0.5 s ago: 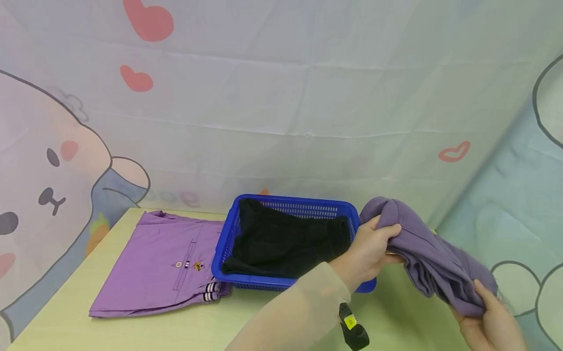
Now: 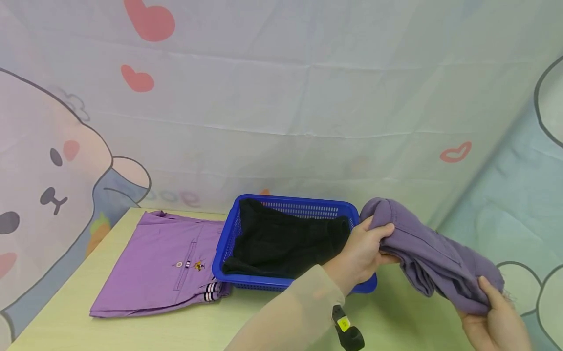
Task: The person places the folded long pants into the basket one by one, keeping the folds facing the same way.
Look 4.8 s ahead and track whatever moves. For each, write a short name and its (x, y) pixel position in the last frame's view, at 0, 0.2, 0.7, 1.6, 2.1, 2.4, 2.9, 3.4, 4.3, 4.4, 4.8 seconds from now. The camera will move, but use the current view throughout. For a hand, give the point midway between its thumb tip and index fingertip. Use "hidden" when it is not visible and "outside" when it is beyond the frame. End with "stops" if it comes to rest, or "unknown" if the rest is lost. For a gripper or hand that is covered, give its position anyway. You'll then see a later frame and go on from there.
folded dark purple pants: (431, 251) (432, 250) (432, 248) (424, 241) (417, 235) (408, 231) (398, 227) (385, 224) (366, 222) (365, 222) (356, 221)
left hand: (386, 217) (384, 217) (376, 214) (363, 209) (356, 203) (349, 201) (339, 200) (328, 199) (313, 198) (312, 198) (304, 198)
right hand: (467, 264) (465, 265) (470, 258) (462, 242) (457, 236) (450, 232) (439, 227) (426, 221) (405, 218) (404, 217) (397, 217)

